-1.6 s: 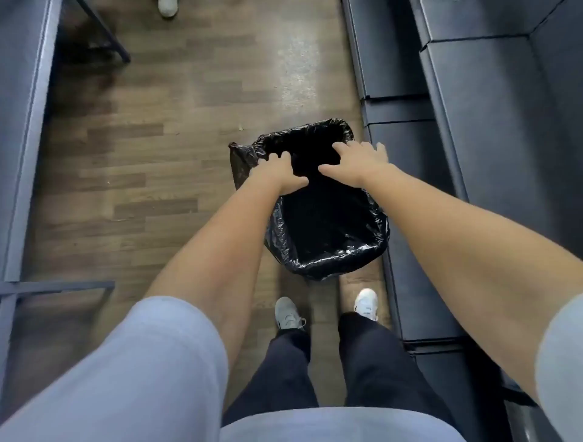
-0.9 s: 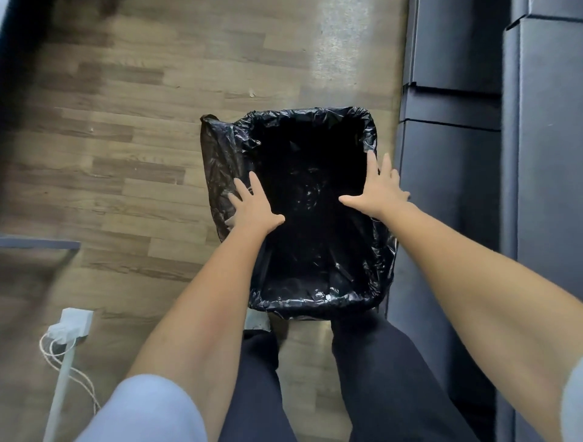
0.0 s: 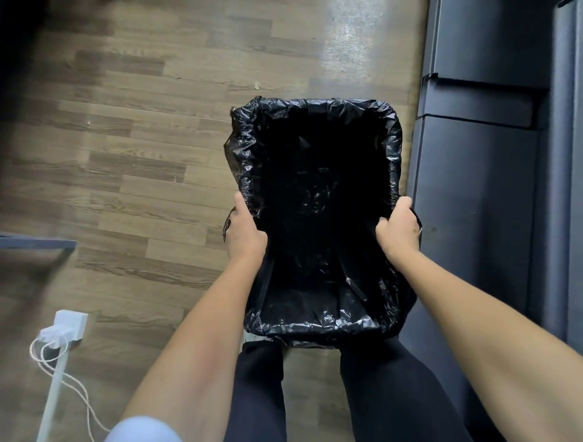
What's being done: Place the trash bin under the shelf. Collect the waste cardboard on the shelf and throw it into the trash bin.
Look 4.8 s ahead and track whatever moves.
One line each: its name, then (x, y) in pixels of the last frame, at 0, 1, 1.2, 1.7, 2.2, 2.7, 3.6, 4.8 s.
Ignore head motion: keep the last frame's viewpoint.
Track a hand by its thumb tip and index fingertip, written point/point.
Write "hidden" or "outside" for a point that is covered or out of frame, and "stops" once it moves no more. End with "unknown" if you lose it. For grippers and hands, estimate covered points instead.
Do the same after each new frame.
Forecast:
trash bin with black liner: (321, 219) (347, 35) (304, 14) outside outside outside outside outside
left hand: (248, 235)/(233, 190) (169, 95)/outside (153, 85)/outside outside outside outside (23, 42)/outside outside
right hand: (389, 217)/(397, 207) outside outside outside outside outside outside outside

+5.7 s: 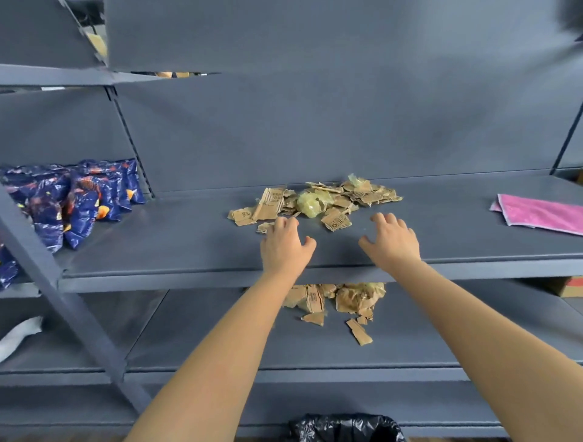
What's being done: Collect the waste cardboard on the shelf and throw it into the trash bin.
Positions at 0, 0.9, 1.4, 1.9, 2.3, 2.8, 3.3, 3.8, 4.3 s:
bunch of cardboard scraps with tape wad: (314, 202) (314, 202) (315, 203) (305, 199) (305, 198) (304, 198) (295, 196) (291, 182) (298, 177)
left hand: (307, 233)/(296, 221) (297, 214)/(266, 186) (315, 218)/(295, 184) (316, 217)/(291, 179) (314, 218)/(296, 178) (308, 220)/(303, 193) (311, 216)/(299, 183) (298, 197)/(295, 165) (311, 190)/(309, 153)
right hand: (363, 233)/(374, 220) (351, 197)/(369, 187) (359, 186)/(378, 179) (318, 187)/(323, 188) (313, 203)/(319, 201) (365, 177)/(365, 177) (292, 185)/(295, 185) (297, 175)/(305, 162) (306, 170)/(316, 152)

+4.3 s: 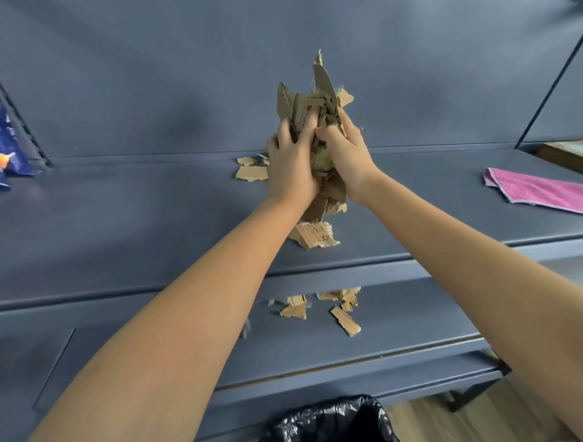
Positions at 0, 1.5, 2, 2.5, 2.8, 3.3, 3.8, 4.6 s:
bunch of cardboard scraps with tape wad: (315, 141) outside outside outside outside outside hidden hidden
handful of cardboard scraps: hidden hidden hidden hidden hidden (298, 191) (298, 191) (280, 175)
left hand: (311, 161)/(310, 105) outside/(404, 436) outside outside outside (421, 402)/(406, 374) (392, 281)/(380, 262) (303, 200)/(270, 156)
right hand: (313, 131)/(317, 105) outside/(392, 405) outside outside outside (418, 379)/(446, 421) (395, 261)/(420, 292) (285, 151)/(287, 149)

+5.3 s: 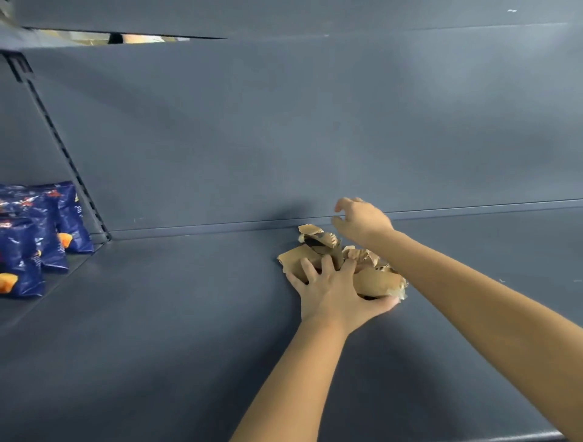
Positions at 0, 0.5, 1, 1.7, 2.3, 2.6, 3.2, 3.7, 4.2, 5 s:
handful of cardboard scraps: (344, 266) (356, 272) (366, 278) (373, 283) (387, 290) (395, 292) (466, 328) outside outside outside
left hand: (399, 297)/(356, 255) (397, 298)/(362, 257) (405, 302)/(370, 269) (399, 306)/(369, 284) (401, 313)/(388, 284) (399, 311)/(394, 284) (447, 322)/(430, 270) outside outside outside
right hand: (335, 214)/(334, 206) (325, 243)/(335, 257) (355, 241)/(348, 240) (366, 255)/(371, 255) (352, 293)/(368, 261) (356, 293)/(382, 266) (399, 307)/(424, 257) outside outside outside

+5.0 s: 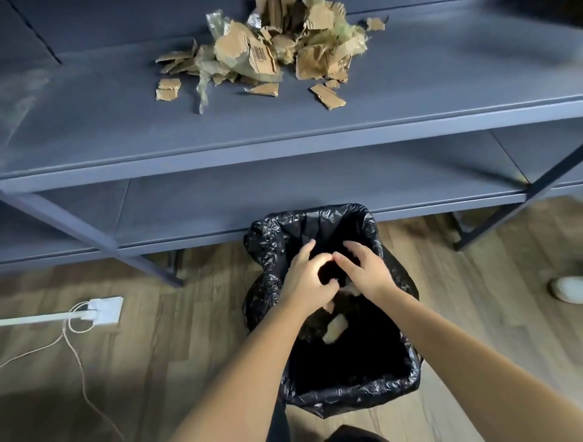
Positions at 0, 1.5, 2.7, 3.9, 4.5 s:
left hand: (335, 277)/(335, 254) outside outside (335, 281)/(325, 253) (338, 267)/(328, 243)
right hand: (336, 250)/(339, 244) outside outside (324, 249)/(320, 266) (327, 241)/(319, 244)

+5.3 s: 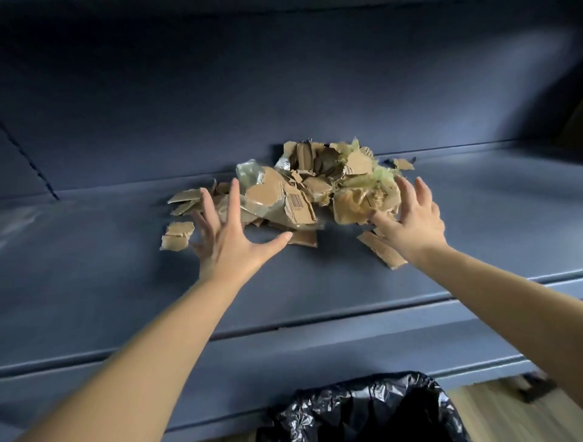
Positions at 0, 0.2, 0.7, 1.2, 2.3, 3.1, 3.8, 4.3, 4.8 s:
bunch of cardboard scraps and clear plastic: (314, 191) (314, 191) (311, 189) (290, 189) (314, 152) (394, 233) outside outside outside
left hand: (289, 234)/(234, 177) (304, 221)/(253, 167) (317, 230)/(294, 214) (310, 236)/(273, 203) (326, 218)/(292, 176) (396, 320)/(370, 261) outside outside outside
right hand: (367, 206)/(395, 173) (375, 177)/(398, 154) (327, 176)/(347, 173) (307, 172)/(296, 193) (303, 173)/(322, 165) (371, 270)/(384, 243) outside outside outside

